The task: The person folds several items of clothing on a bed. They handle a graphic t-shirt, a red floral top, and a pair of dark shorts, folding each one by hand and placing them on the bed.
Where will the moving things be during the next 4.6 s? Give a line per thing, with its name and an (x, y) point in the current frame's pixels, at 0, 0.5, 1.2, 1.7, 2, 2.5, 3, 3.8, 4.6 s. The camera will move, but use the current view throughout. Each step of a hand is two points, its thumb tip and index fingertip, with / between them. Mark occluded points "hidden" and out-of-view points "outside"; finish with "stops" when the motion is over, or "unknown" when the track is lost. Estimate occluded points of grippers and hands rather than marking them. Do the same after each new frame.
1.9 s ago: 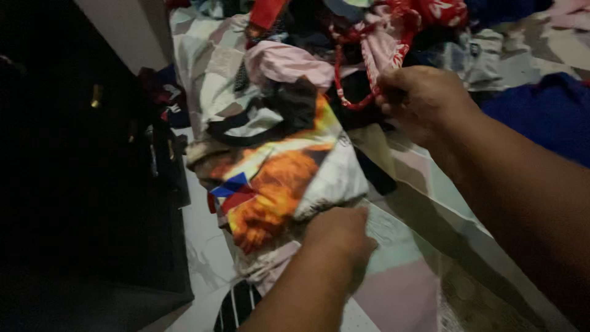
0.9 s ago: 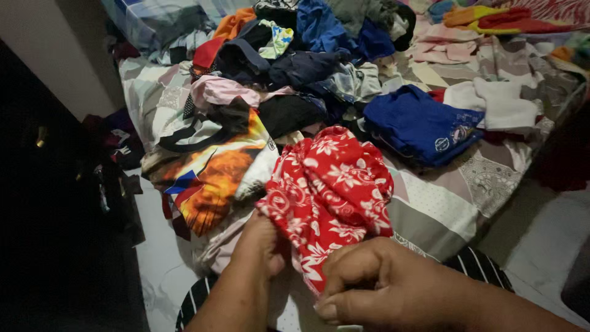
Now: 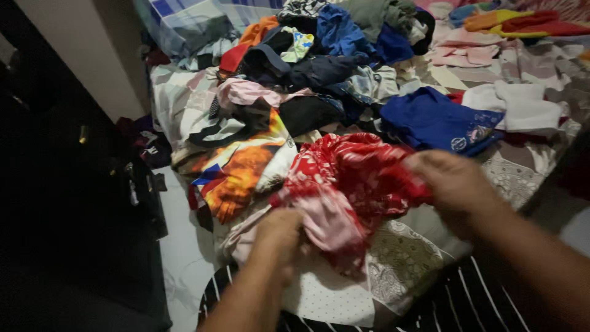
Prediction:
red floral top: (348, 189) (341, 197) (311, 242) (304, 260) (325, 184) (335, 251) (333, 247) (325, 244) (328, 234)
left hand: (306, 217)/(312, 218) (172, 182)/(181, 179) (225, 241)/(229, 237) (193, 204)/(207, 200) (167, 152)/(178, 145) (226, 251)/(227, 254) (261, 251)/(269, 257) (295, 245)/(292, 239) (228, 194)/(241, 187)
right hand: (415, 163)/(406, 169) (515, 127)/(506, 130) (371, 238)/(373, 243) (340, 245)/(338, 241) (429, 154)/(422, 150) (371, 213)/(376, 214) (376, 208)/(374, 209) (343, 212)/(342, 217) (410, 160)/(406, 166)

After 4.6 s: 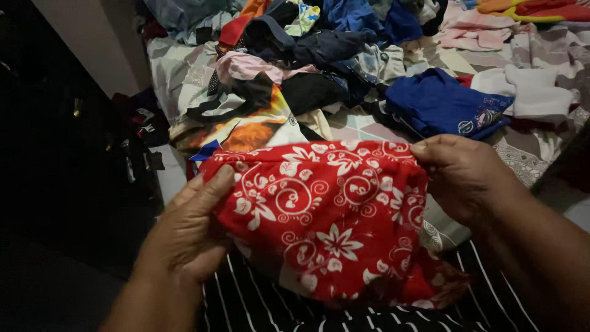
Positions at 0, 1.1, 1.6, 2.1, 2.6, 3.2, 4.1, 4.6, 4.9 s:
red floral top: (327, 217) (314, 241) (321, 220) (333, 151) (333, 175) (345, 179) (357, 222) (349, 234) (355, 245)
left hand: (224, 172)/(238, 166) (193, 195)/(202, 187) (175, 165)/(182, 149) outside/(49, 17) outside (135, 68)/(120, 45) (299, 68)/outside (330, 58)/(329, 86) (360, 133)/(365, 30)
right hand: (415, 144)/(411, 150) (379, 179)/(374, 171) (421, 147)/(413, 115) (561, 20)/outside (574, 37)/outside (584, 18)/outside (395, 88)/(374, 50) (363, 100)/(354, 87) (373, 95)/(367, 26)

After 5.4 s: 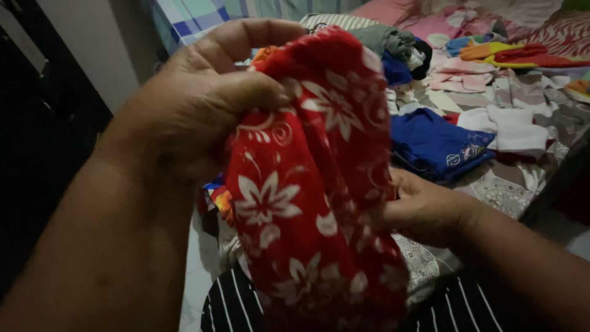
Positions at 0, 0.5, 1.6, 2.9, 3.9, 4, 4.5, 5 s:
red floral top: (318, 189) (349, 189) (339, 231) (370, 237) (373, 234) (376, 232) (401, 199) (424, 114)
left hand: (284, 95)/(301, 37) (327, 83)/(338, 34) (256, 247)/(239, 232) (336, 228)/(328, 223) (348, 209)/(332, 200) (352, 207)/(333, 198) (387, 160)/(397, 162) (404, 77)/(417, 84)
right hand: (363, 223)/(338, 192) (380, 218)/(353, 193) (367, 222)/(361, 208) (400, 219)/(411, 209) (407, 217)/(403, 217) (409, 216)/(405, 218) (438, 198)/(412, 195) (461, 114)/(443, 111)

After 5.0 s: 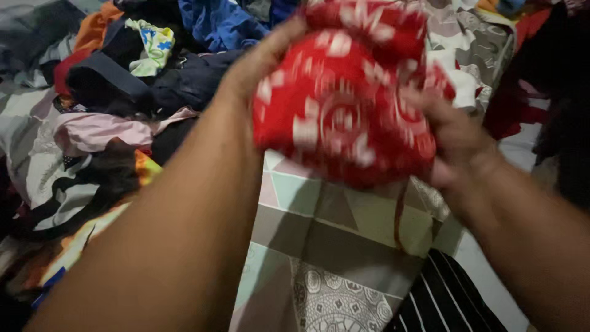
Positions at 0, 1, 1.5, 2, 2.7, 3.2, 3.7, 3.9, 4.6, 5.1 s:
navy overall shorts: (180, 81) (180, 81) (180, 81) (192, 79) (194, 64) (141, 149) (101, 288) outside outside outside
left hand: (305, 33)/(330, 41) (272, 142)/(268, 140) (213, 139)/(215, 133) (211, 103)/(207, 94) (166, 73)/(167, 66) (185, 171)/(184, 160) (31, 220)/(117, 184) (151, 255)/(154, 247) (162, 296)/(141, 279) (128, 316)/(119, 308)
right hand: (405, 93)/(376, 84) (386, 151)/(405, 137) (307, 217)/(310, 191) (268, 154)/(273, 130) (267, 152)/(269, 141) (230, 148)/(219, 162) (159, 329)/(163, 257) outside outside/(237, 315) outside

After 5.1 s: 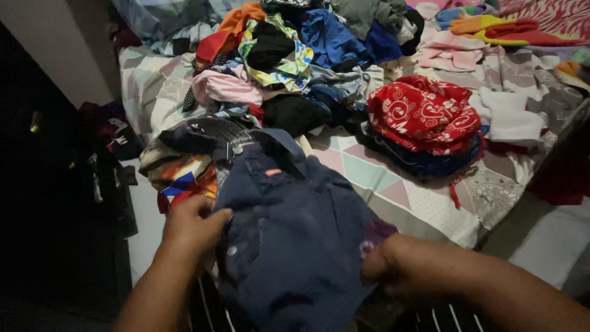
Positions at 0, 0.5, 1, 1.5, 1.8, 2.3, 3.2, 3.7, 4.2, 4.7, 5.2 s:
navy overall shorts: (295, 235) (291, 244) (300, 231) (307, 268) (306, 268) (317, 256) (319, 198) (379, 233) (381, 242) (342, 276) (359, 284)
left hand: (230, 215)/(221, 211) (232, 223)/(223, 230) (225, 211)/(226, 213) (221, 253)/(223, 253) (228, 232)/(229, 241) (204, 207)/(210, 205) (240, 145)/(233, 112) (333, 232)/(335, 191) (371, 199)/(344, 153) (365, 136)/(311, 102) (323, 264)/(311, 225)
right hand: (390, 297)/(369, 292) (334, 196)/(338, 184) (338, 171)/(336, 171) (341, 204)/(342, 198) (330, 196)/(326, 210) (391, 171)/(397, 162) (421, 118)/(420, 98) (416, 161)/(403, 134) (429, 116)/(417, 127) (344, 212)/(356, 143) (344, 244)/(331, 178)

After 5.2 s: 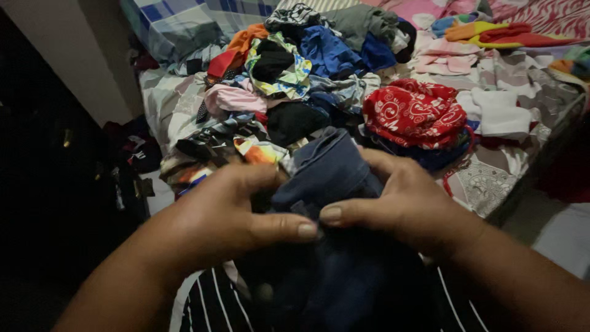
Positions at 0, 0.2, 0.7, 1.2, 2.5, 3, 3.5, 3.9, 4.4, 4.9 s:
navy overall shorts: (336, 240) (330, 241) (339, 254) (314, 244) (332, 232) (353, 230) (342, 245) (327, 245) (318, 238) (310, 243)
left hand: (311, 233)/(304, 207) (304, 219)/(307, 201) (317, 209)/(316, 191) (294, 172)/(297, 176) (273, 155)/(294, 138) (266, 190)/(287, 180) (250, 197)/(284, 193) (249, 217)/(276, 213) (237, 219)/(254, 208) (223, 235)/(241, 232)
right hand: (331, 218)/(323, 170) (339, 205)/(319, 170) (328, 210)/(311, 190) (363, 202)/(359, 198) (362, 203)/(342, 178) (382, 196)/(362, 167) (365, 225)/(341, 200) (351, 207)/(334, 188) (342, 204)/(326, 182) (326, 205)/(312, 198)

